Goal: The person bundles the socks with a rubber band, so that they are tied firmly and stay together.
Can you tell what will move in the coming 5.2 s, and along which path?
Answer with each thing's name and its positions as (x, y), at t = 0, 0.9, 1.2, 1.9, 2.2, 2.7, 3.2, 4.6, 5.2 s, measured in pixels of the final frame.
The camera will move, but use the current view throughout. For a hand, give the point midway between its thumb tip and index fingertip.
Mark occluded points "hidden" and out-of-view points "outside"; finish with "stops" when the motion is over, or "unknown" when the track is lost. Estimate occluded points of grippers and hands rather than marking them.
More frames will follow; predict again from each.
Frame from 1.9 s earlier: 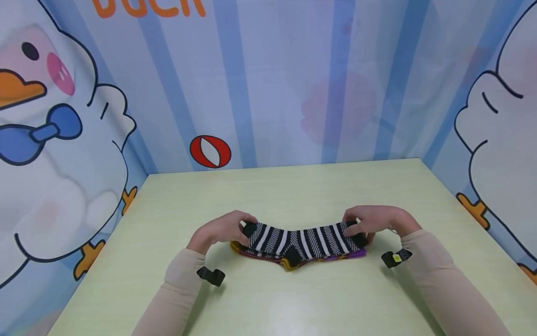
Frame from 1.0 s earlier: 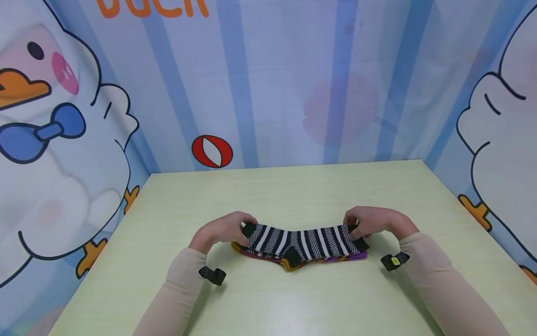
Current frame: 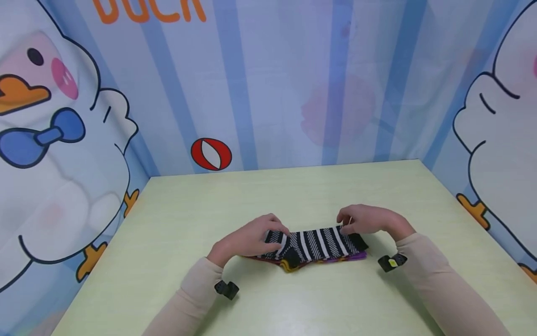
thin light-blue rubber band: hidden (397, 227) (396, 226) (399, 219) (393, 193) (442, 161) (438, 159) (417, 172) (411, 175)
left hand: (283, 235) (288, 261) (287, 261) (288, 260) (288, 261) (293, 260) (304, 249) (353, 244) (356, 245)
right hand: (332, 223) (350, 212) (381, 217) (390, 213) (393, 190) (436, 159) (424, 154) (401, 163) (394, 168)

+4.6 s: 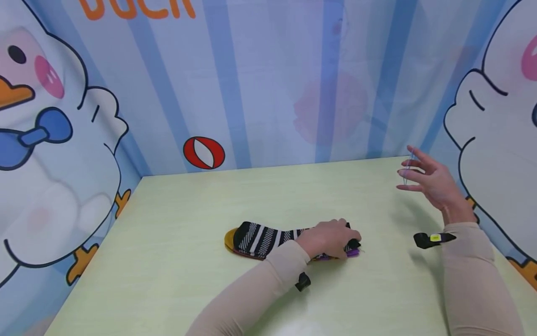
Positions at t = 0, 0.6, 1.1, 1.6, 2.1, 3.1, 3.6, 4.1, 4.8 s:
stack of socks, black-and-white striped on top: (291, 239) (292, 240) (292, 240) (288, 240) (283, 240) (281, 239) (281, 241) (281, 240) (278, 238)
thin light-blue rubber band: (408, 169) (402, 172) (399, 176) (374, 188) (336, 214) (316, 225) (315, 228) stops
left hand: (346, 242) (349, 242) (342, 232) (326, 228) (319, 225) (316, 219) (310, 212) (312, 215) (306, 230)
right hand: (393, 160) (386, 165) (382, 168) (358, 184) (327, 211) (306, 213) (306, 218) (312, 226) (314, 228)

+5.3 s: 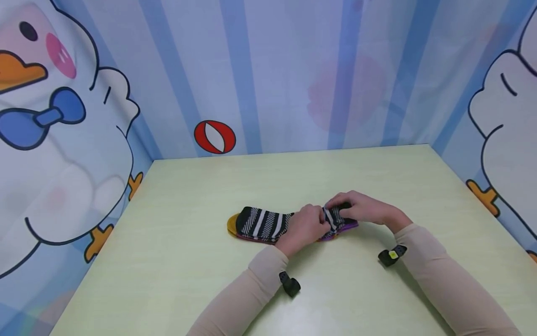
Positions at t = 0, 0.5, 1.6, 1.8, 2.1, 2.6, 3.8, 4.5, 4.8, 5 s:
left hand: (318, 220) (321, 220) (329, 220) (329, 226) (331, 231) (326, 230) (325, 219) (318, 217) (319, 206) (320, 211)
right hand: (326, 207) (327, 206) (332, 208) (332, 207) (332, 206) (330, 203) (319, 203) (326, 219) (328, 222) (332, 220)

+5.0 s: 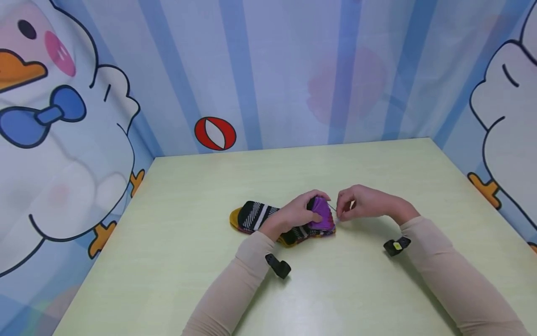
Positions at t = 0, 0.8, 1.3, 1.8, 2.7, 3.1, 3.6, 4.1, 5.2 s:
thin light-blue rubber band: (334, 211) (338, 213) (338, 207) (348, 188) (341, 191) (330, 198) (327, 205) (326, 203) (328, 209)
left hand: (321, 206) (316, 209) (316, 210) (315, 209) (316, 209) (317, 210) (312, 196) (315, 191) (324, 203)
right hand: (333, 215) (342, 208) (341, 199) (363, 166) (330, 180) (317, 196) (316, 205) (316, 205) (320, 207)

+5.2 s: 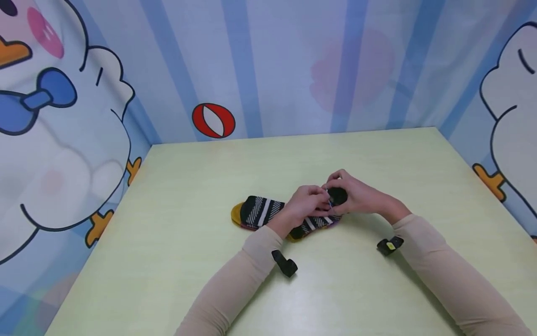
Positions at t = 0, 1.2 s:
stack of socks, black-and-white striped on top: (293, 217) (299, 206)
thin light-blue rubber band: (329, 201) (340, 210)
left hand: (325, 195) (327, 209)
right hand: (321, 199) (340, 204)

